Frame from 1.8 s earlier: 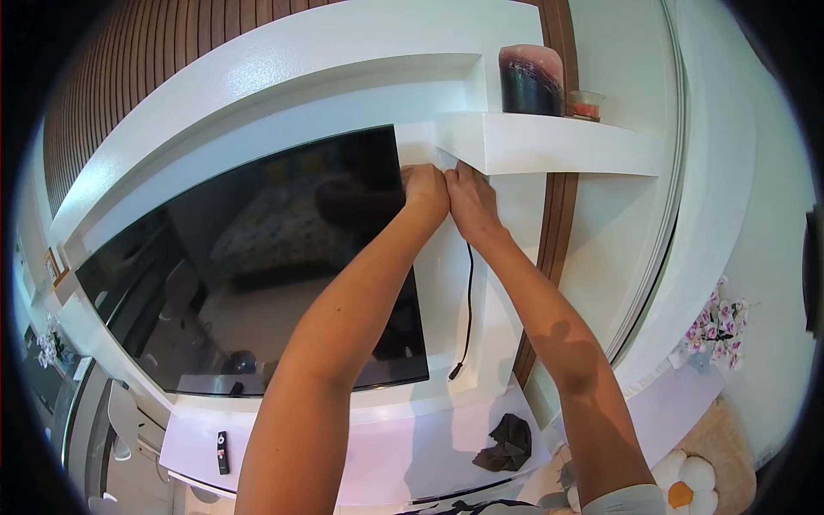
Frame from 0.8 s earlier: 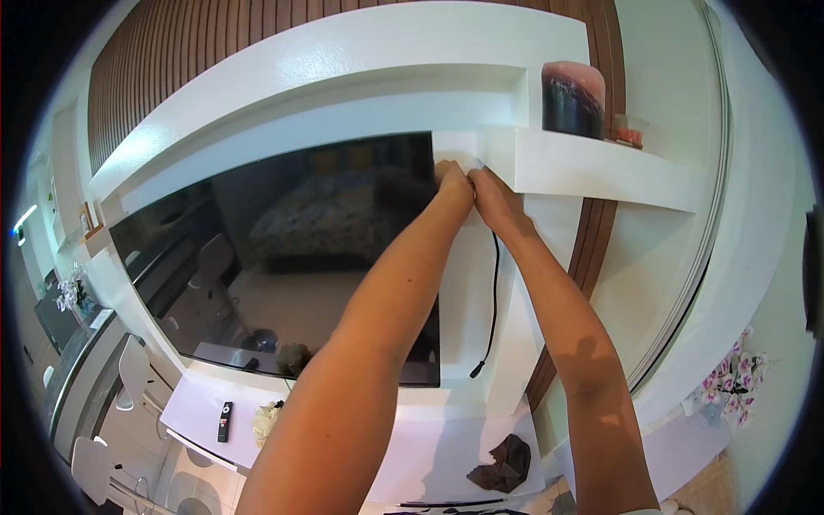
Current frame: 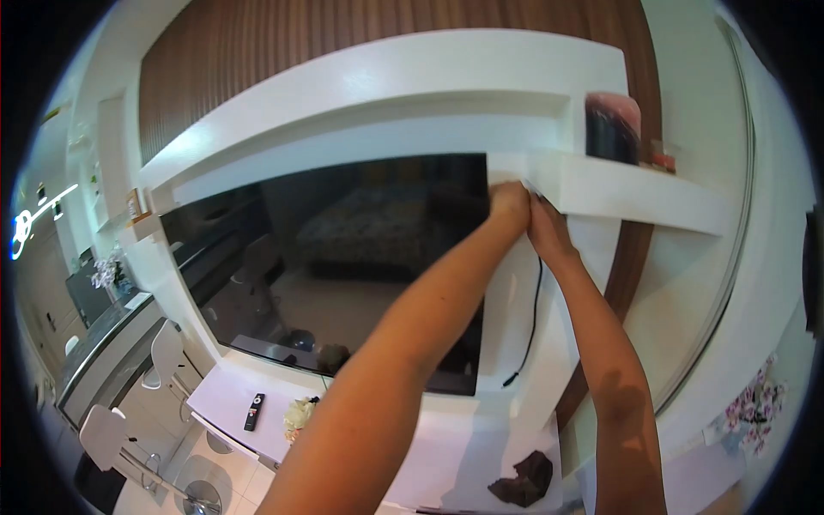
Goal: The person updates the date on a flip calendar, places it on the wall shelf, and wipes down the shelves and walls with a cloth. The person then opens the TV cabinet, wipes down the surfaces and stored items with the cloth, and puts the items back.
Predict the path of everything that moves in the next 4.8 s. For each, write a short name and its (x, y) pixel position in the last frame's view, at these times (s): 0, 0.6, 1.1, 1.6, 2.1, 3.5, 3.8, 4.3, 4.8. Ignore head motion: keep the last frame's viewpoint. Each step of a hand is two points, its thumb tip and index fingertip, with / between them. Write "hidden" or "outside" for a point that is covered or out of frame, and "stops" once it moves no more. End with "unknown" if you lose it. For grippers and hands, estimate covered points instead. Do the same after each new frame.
dark brown cloth: (525, 480) (525, 466) (522, 448) (545, 434) (412, 471) (408, 475) (384, 447) (515, 473) (407, 483)
black TV remote: (255, 412) (255, 412) (255, 412) (255, 412) (255, 412) (280, 479) (358, 474) (369, 438) (370, 437)
left hand: (520, 203)/(516, 204) (498, 403)/(493, 399) (493, 452)/(490, 449) (494, 482)/(492, 478) (376, 495)/(375, 493) (280, 497)/(273, 479) (355, 492)/(347, 473) (375, 454)/(361, 439) (374, 455)/(360, 439)
right hand: (533, 208)/(529, 196) (512, 469)/(532, 454) (517, 453)/(523, 443) (542, 439)/(549, 426) (412, 477)/(417, 463) (420, 479)/(423, 468) (389, 452)/(394, 439) (521, 474)/(528, 464) (403, 488)/(411, 473)

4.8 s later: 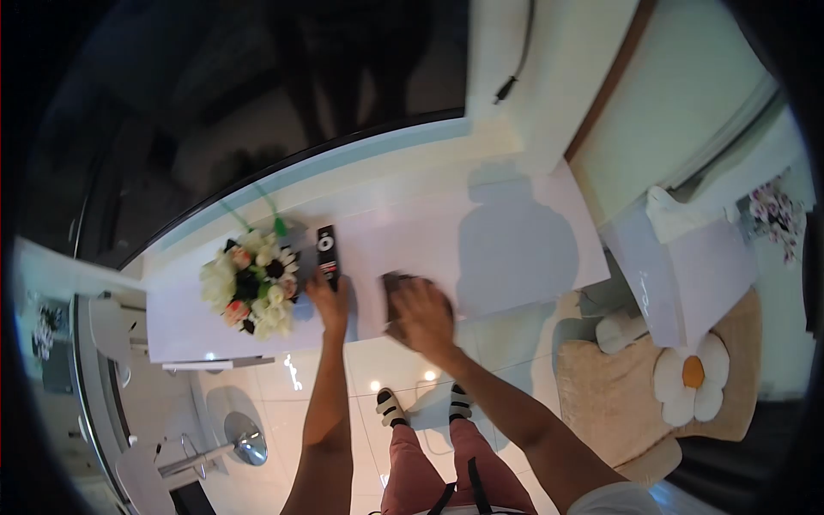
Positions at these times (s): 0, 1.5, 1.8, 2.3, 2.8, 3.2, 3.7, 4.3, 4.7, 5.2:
dark brown cloth: (409, 306) (488, 307) (547, 288) (514, 299) (451, 326) (512, 314) (438, 330) (517, 311) (371, 353) (372, 307)
black TV remote: (327, 256) (333, 277) stops
left hand: (343, 279)/(315, 266) (408, 339)/(395, 327) (408, 325)/(405, 326) (403, 327)/(399, 319) (416, 329)/(418, 330) (414, 331)/(418, 332) (413, 330)/(416, 333) (413, 327)/(399, 324) (382, 347)/(371, 343) (324, 367)/(320, 362)
right hand: (405, 314)/(406, 286) (498, 304)/(491, 298) (543, 289)/(557, 283) (509, 297)/(521, 293) (451, 331)/(449, 324) (510, 315)/(514, 310) (434, 326)/(446, 322) (511, 312)/(520, 307) (387, 356)/(371, 353) (373, 311)/(374, 296)

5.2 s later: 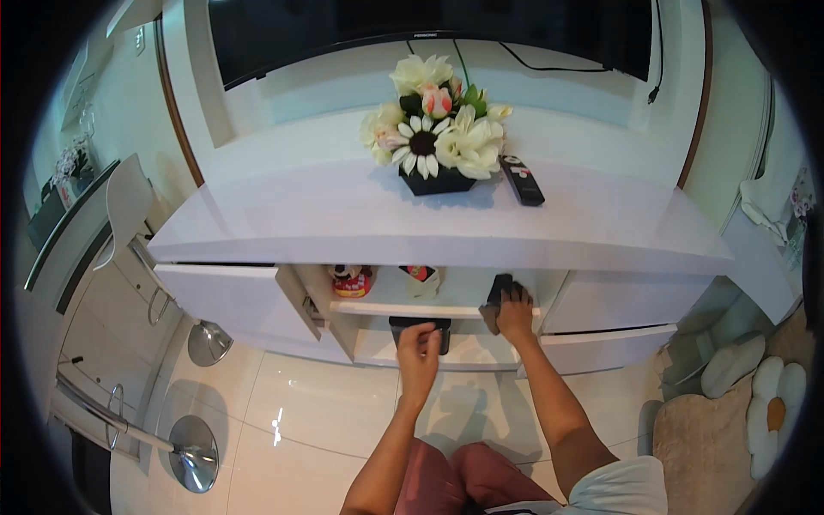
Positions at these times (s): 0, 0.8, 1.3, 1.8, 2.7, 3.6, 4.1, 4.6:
dark brown cloth: (500, 301) hidden hidden (500, 318) (461, 272) (494, 286) (502, 291) (508, 296)
clear plastic container: hidden hidden hidden (454, 355) (373, 411) (379, 405) (379, 405) hidden
left hand: (436, 333)/(431, 327) (459, 282)/(453, 269) (491, 275)/(483, 262) (464, 374)/(438, 350) (388, 407)/(368, 401) (420, 232)/(419, 218) (397, 222)/(396, 210) (406, 270)/(405, 259)
right hand: (500, 307)/(506, 287) (512, 286)/(515, 272) (504, 271)/(502, 257) (514, 320)/(496, 312) (478, 272)/(469, 260) (490, 277)/(488, 268) (472, 254)/(475, 246) (504, 285)/(509, 279)

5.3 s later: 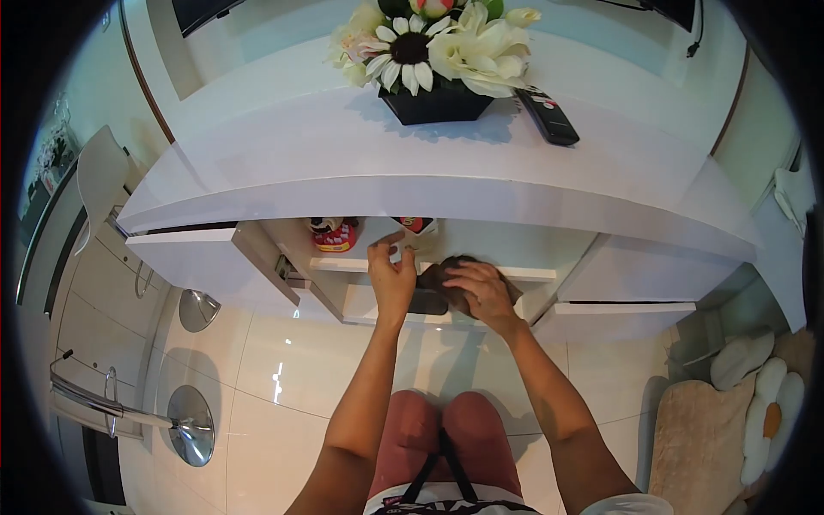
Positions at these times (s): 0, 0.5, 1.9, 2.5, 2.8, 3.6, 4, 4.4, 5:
dark brown cloth: (463, 283) (498, 310) (484, 312) stops
UNO card box: (416, 228) (416, 228) (444, 234) (440, 238) (439, 237) (431, 234) (430, 237) (431, 234) (431, 230)
left hand: (406, 250)/(400, 236) (380, 271)/(379, 259) (439, 244)/(424, 208) (436, 248)/(418, 215) (435, 244)/(424, 213) (433, 228)/(424, 210) (436, 225)/(427, 206) (405, 239)/(400, 235) (333, 269)/(315, 262)
right hand: (468, 294)/(451, 284) (468, 304)/(477, 296) (450, 242)/(459, 214) (445, 241)/(458, 212) (447, 240)/(453, 225) (432, 221)/(442, 209) (428, 224)/(440, 211) (370, 214)/(383, 198) (312, 244)/(325, 205)

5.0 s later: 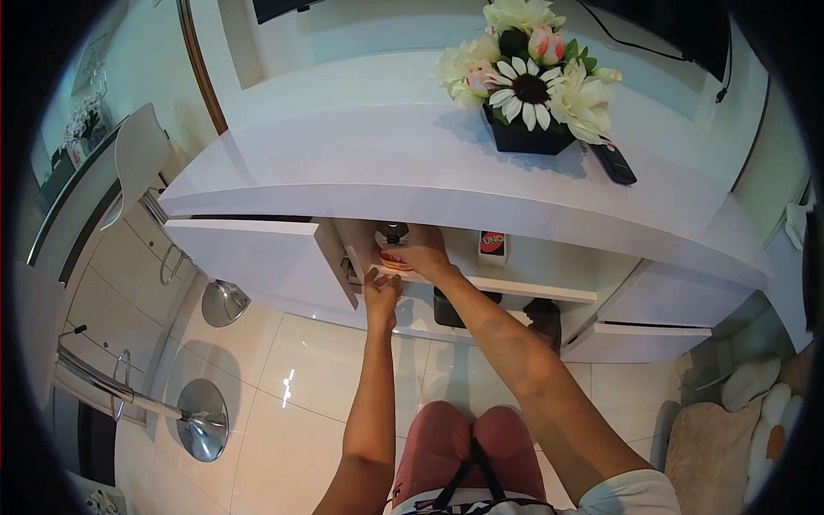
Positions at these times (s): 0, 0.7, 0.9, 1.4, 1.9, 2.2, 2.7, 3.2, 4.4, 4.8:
dark brown cloth: (543, 324) (543, 324) (536, 330) (555, 352) (538, 370) (567, 351) (559, 292) (567, 269) (563, 387) (533, 413)
brown bulldog toy with red base: (395, 246) (491, 316) (493, 318) (500, 328) (507, 346) (514, 357) (504, 358) (534, 298) (554, 254) (552, 249)
left hand: (396, 277)/(375, 269) (475, 333)/(480, 333) (480, 334)/(485, 334) (487, 344)/(494, 342) (493, 370)/(497, 360) (494, 371)/(495, 356) (483, 374)/(488, 361) (519, 316)/(523, 310) (547, 267)/(536, 259) (403, 401)/(385, 398)
right hand: (384, 250)/(399, 214) (536, 327)/(541, 298) (522, 337)/(523, 324) (564, 343)/(563, 332) (554, 372)/(539, 345) (573, 351)/(571, 318) (573, 282)/(561, 260) (539, 281)/(539, 262) (562, 376)/(557, 364) (528, 401)/(522, 392)

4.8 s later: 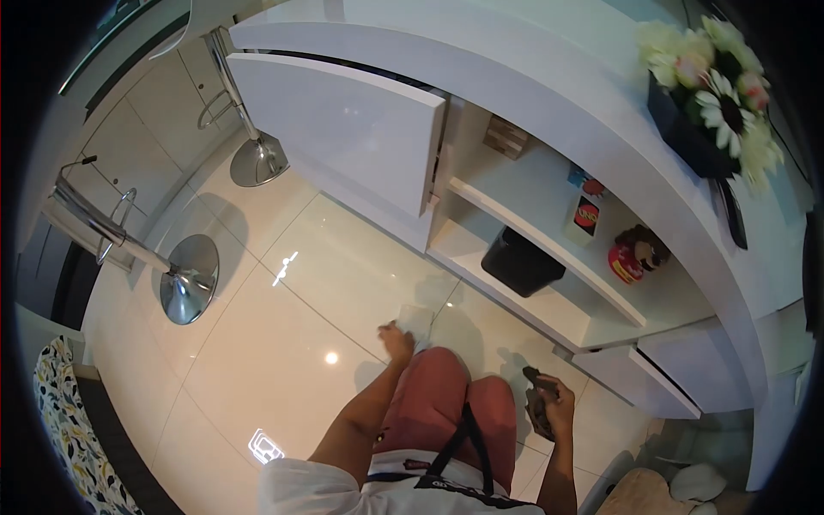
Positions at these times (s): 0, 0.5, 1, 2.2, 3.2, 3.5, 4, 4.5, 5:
dark brown cloth: (539, 406) (520, 389) (565, 342) (599, 381) (548, 364) (523, 356) (508, 335) (504, 333) (508, 339)
clear plastic container: (413, 324) (412, 319) (548, 304) (590, 343) (674, 291) hidden hidden hidden hidden
left hand: (410, 332)/(393, 322) (429, 334)/(394, 312) (539, 332)/(523, 272) (561, 337)/(561, 329) (560, 329)/(569, 319) (534, 329)/(543, 320) (519, 314)/(525, 306) stops
right hand: (541, 392)/(541, 380) (519, 378)/(517, 366) (573, 328)/(576, 314) (609, 358)/(595, 348) (690, 301)/(701, 290) (688, 231)/(689, 226) (672, 205)/(675, 201) (666, 223)/(670, 217) (675, 292)/(677, 286)

